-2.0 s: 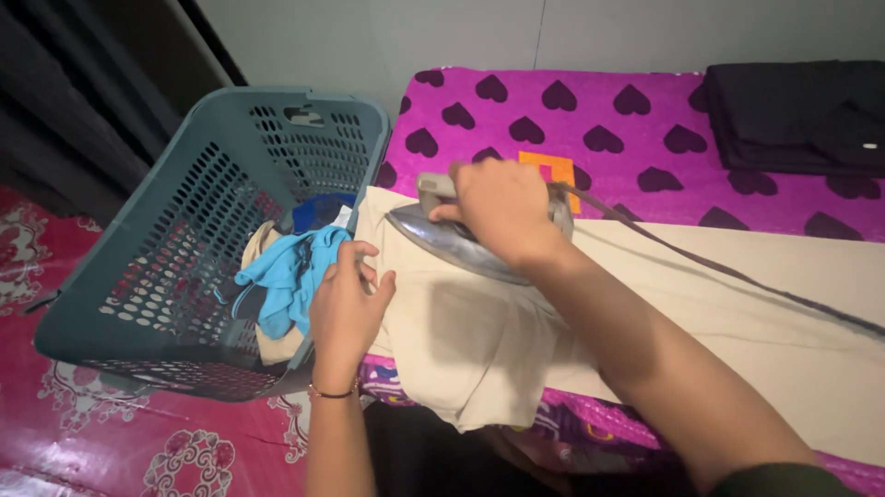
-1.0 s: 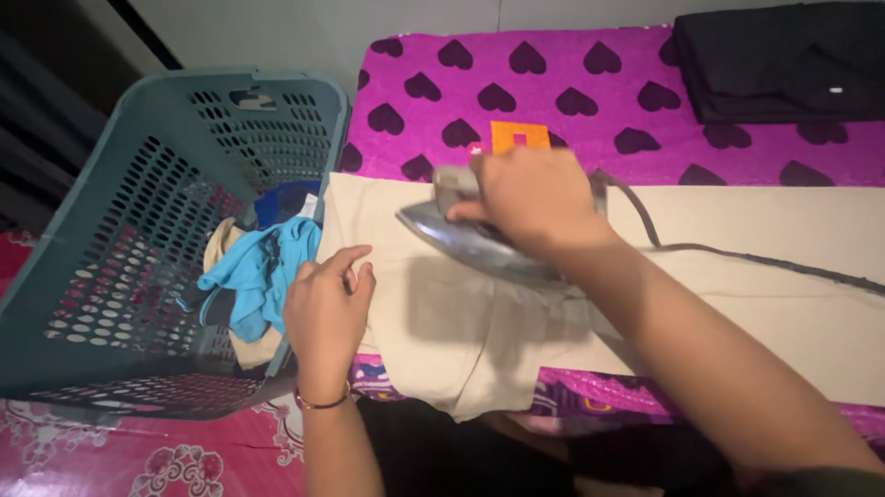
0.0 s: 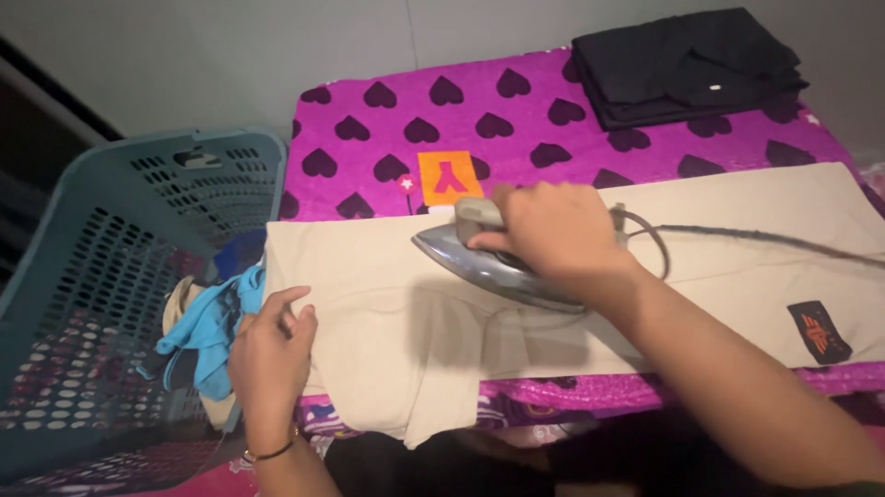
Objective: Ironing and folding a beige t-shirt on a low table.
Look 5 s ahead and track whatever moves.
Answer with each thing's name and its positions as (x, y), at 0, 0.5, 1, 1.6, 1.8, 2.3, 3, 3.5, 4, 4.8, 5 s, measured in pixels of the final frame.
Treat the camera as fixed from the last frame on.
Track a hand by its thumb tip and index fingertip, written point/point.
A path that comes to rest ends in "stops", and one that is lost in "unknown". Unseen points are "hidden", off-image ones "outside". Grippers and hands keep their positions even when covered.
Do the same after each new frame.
silver clothes iron: (509, 262) (548, 236) (597, 226) (679, 230) (741, 241) (769, 238) outside outside outside (822, 122) (822, 122)
left hand: (313, 314)/(304, 295) (313, 313)/(305, 294) (309, 318)/(301, 298) (304, 312)/(296, 294) (303, 312)/(297, 298) (290, 308)/(283, 292) (282, 305)/(280, 292) (283, 282)/(279, 264) (289, 302)/(284, 288) (290, 311)/(309, 285) (294, 308)/(311, 283)
right hand: (466, 242)/(505, 211) (491, 222)/(531, 188) (530, 210)/(570, 180) (596, 210)/(646, 185) (635, 218)/(683, 193) (657, 209)/(707, 185) (780, 210)/(847, 201) outside outside (572, 332)/(570, 290) outside/(385, 451)

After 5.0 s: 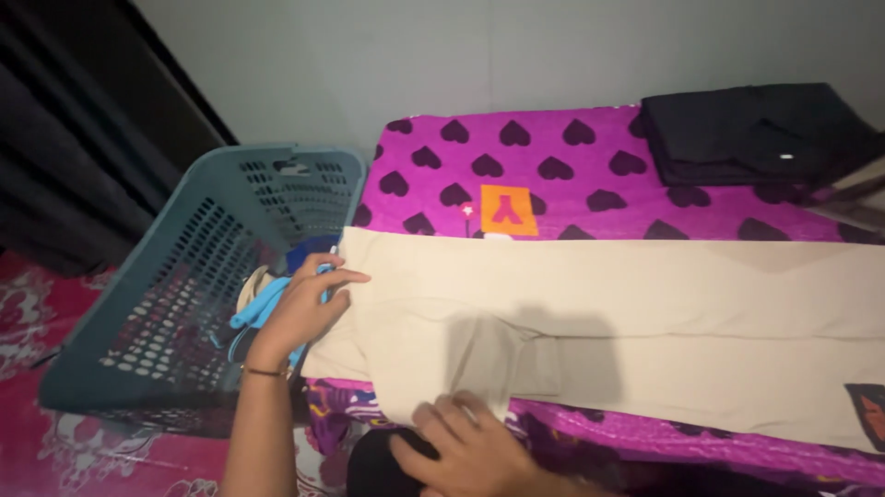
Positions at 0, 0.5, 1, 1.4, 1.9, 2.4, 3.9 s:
beige t-shirt: (608, 320) (593, 329) (592, 328) (602, 322) stops
left hand: (344, 298)/(363, 278) (346, 302)/(364, 282) (354, 274)/(370, 260) (374, 253)/(371, 245) stops
right hand: (422, 491)/(405, 441) (437, 457)/(425, 440) (541, 264)/(548, 268) (581, 255)/(588, 253) (583, 353)/(610, 244) (570, 407)/(535, 362) (578, 254)/(585, 247)

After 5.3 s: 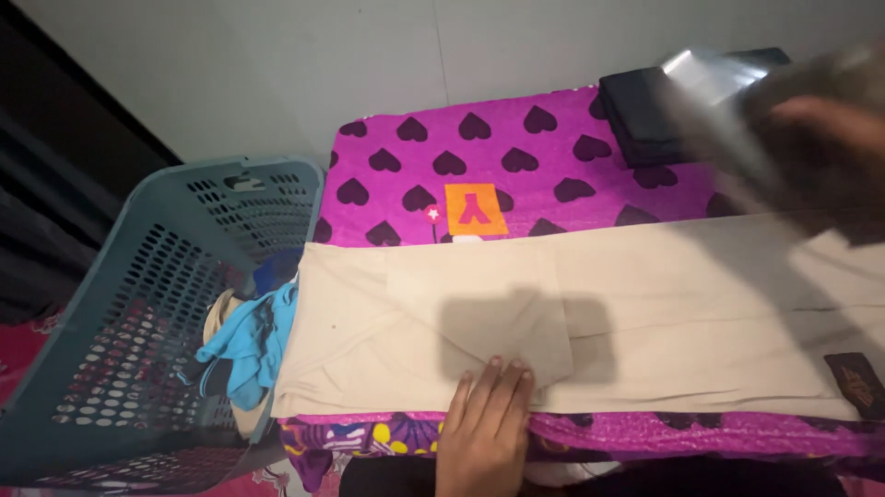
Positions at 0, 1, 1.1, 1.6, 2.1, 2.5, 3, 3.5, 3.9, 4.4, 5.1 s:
silver clothes iron: hidden (495, 311) (477, 300) (450, 297) (424, 277) (471, 307) (517, 338) (495, 323) (501, 318) (521, 329) (515, 339)
left hand: (522, 415)/(525, 371) (537, 418)/(527, 389) (536, 418)/(526, 390) (534, 415)/(529, 390) (536, 425)/(528, 387) (534, 419)/(527, 389) (539, 422)/(524, 402) (535, 419)/(521, 406) (532, 414)/(521, 417) stops

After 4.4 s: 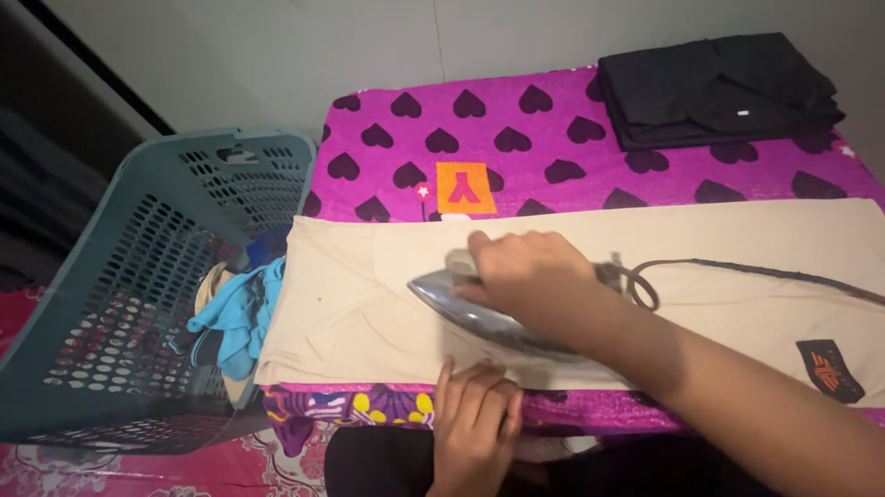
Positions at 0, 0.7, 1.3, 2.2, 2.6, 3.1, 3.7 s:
silver clothes iron: (509, 309) (502, 318) (440, 270) outside outside outside outside
beige t-shirt: (581, 304) (581, 304) (581, 304) (581, 304) (581, 304) (581, 304) (573, 320)
left hand: (516, 396)/(511, 391) (518, 399)/(507, 393) (517, 394)/(507, 391) (495, 394)/(486, 394) (485, 395)/(474, 398) (485, 396)/(476, 401) (501, 402)/(498, 402)
right hand: (455, 298)/(488, 259) (445, 305)/(478, 269) (382, 262)/(412, 229) outside outside outside outside

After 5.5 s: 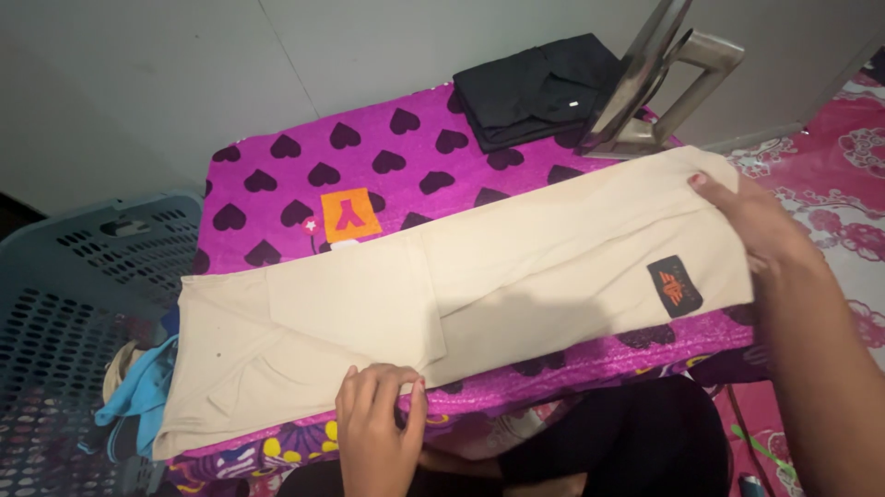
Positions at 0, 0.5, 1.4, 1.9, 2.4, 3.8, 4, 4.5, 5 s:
silver clothes iron: (653, 86) (653, 86) (653, 86) (653, 86) (653, 86) (653, 86) (653, 86) (665, 90) (647, 160)
beige t-shirt: (449, 301) (462, 299) (490, 296) (473, 301) (467, 309) stops
left hand: (419, 383)/(411, 378) (425, 409)/(418, 395) (349, 286)/(371, 275) (340, 306)/(320, 257) (360, 380)/(336, 313) (347, 329)/(350, 302) (353, 303)/(352, 268) (546, 430)/(549, 388) (559, 400)/(561, 370)

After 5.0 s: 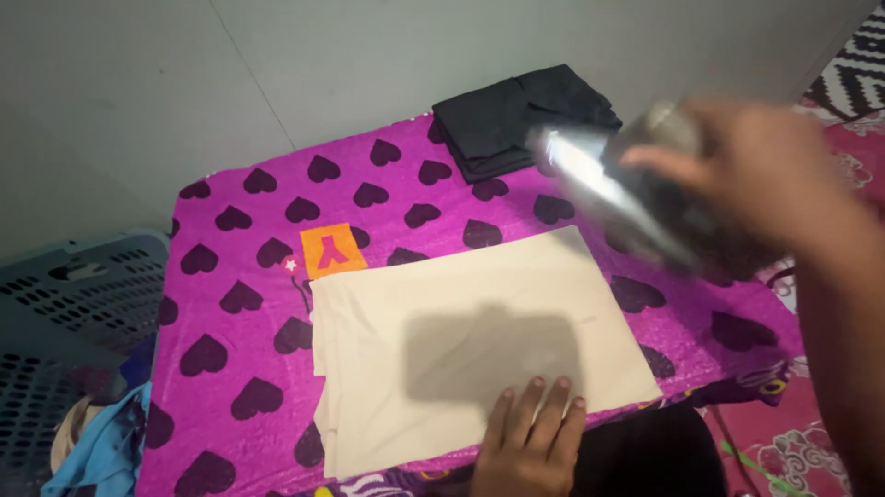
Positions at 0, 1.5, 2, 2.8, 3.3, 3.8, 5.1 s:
silver clothes iron: (647, 191) (587, 333) (550, 310) (515, 288) (418, 288) (394, 295) (467, 336)
left hand: (576, 434)/(574, 402) (523, 435)/(526, 411) (355, 350)/(328, 311) (343, 355)/(329, 310) (345, 354)/(311, 302) (344, 353)/(289, 300) (356, 401)/(288, 315)
right hand: (634, 160)/(668, 137) (560, 305)/(594, 272) (513, 283)/(548, 252) (469, 287)/(470, 245) (382, 295)/(389, 253) (362, 299)/(364, 258) (428, 339)/(437, 298)

